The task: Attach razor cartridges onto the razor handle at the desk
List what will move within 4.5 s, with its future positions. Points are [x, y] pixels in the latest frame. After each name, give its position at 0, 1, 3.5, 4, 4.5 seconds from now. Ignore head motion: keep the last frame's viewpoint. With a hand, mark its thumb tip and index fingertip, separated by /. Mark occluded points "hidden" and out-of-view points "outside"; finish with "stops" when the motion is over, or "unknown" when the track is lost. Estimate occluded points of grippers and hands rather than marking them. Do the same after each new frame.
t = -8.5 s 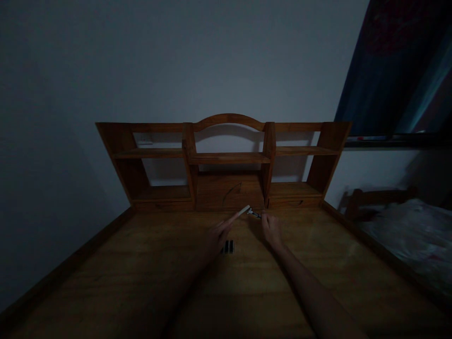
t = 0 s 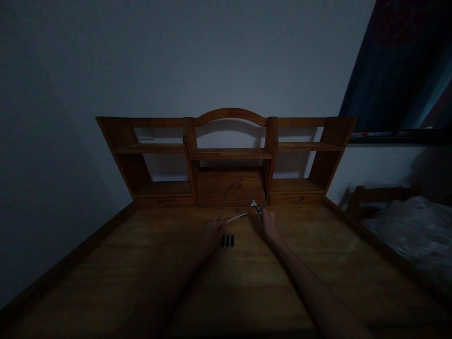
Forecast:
silver and black razor handle: [259, 210] [259, 210] [257, 210] [245, 219] [245, 219]
black razor cartridge: [227, 241] [227, 241] [229, 220] stops
left hand: [226, 223]/[231, 220] [231, 234]/[231, 234] [229, 217]/[230, 215] stops
right hand: [263, 208]/[260, 218] [262, 208]/[258, 216] [257, 211]/[255, 216] [248, 215]/[250, 228] [248, 215]/[249, 229]

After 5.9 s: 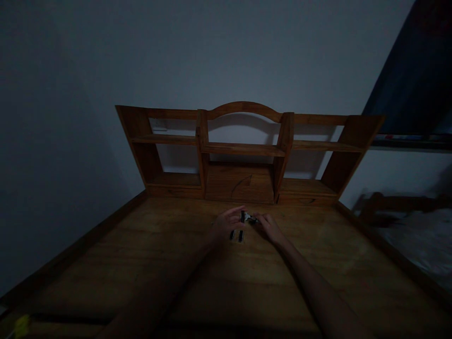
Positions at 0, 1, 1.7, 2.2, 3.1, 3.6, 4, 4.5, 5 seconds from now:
right hand: [256, 215]/[256, 227] [252, 212]/[246, 222] [251, 216]/[257, 228] [248, 222]/[257, 231] [247, 222]/[256, 232] [248, 222]/[257, 232] [248, 222]/[256, 232] [247, 223]/[255, 234] [248, 225]/[249, 236]

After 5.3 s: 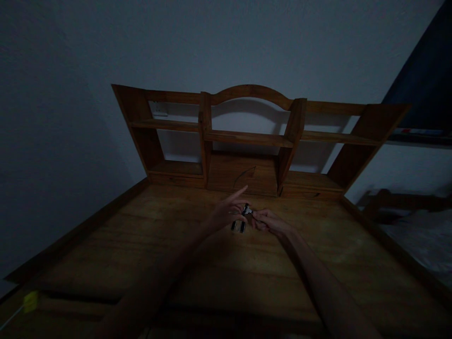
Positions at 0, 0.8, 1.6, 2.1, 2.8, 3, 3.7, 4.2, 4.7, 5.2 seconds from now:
left hand: [246, 222]/[245, 188] [246, 226]/[244, 188] [245, 222]/[249, 197] [244, 208]/[249, 198] [243, 205]/[248, 198] [244, 207]/[248, 200] [244, 206]/[249, 199] stops
right hand: [254, 213]/[253, 227] [256, 215]/[251, 227] [253, 216]/[247, 223] [252, 214]/[245, 222] [251, 211]/[247, 220] [251, 212]/[248, 221] [251, 210]/[250, 221] [252, 211]/[250, 221] [251, 212]/[256, 222] [252, 212]/[256, 223]

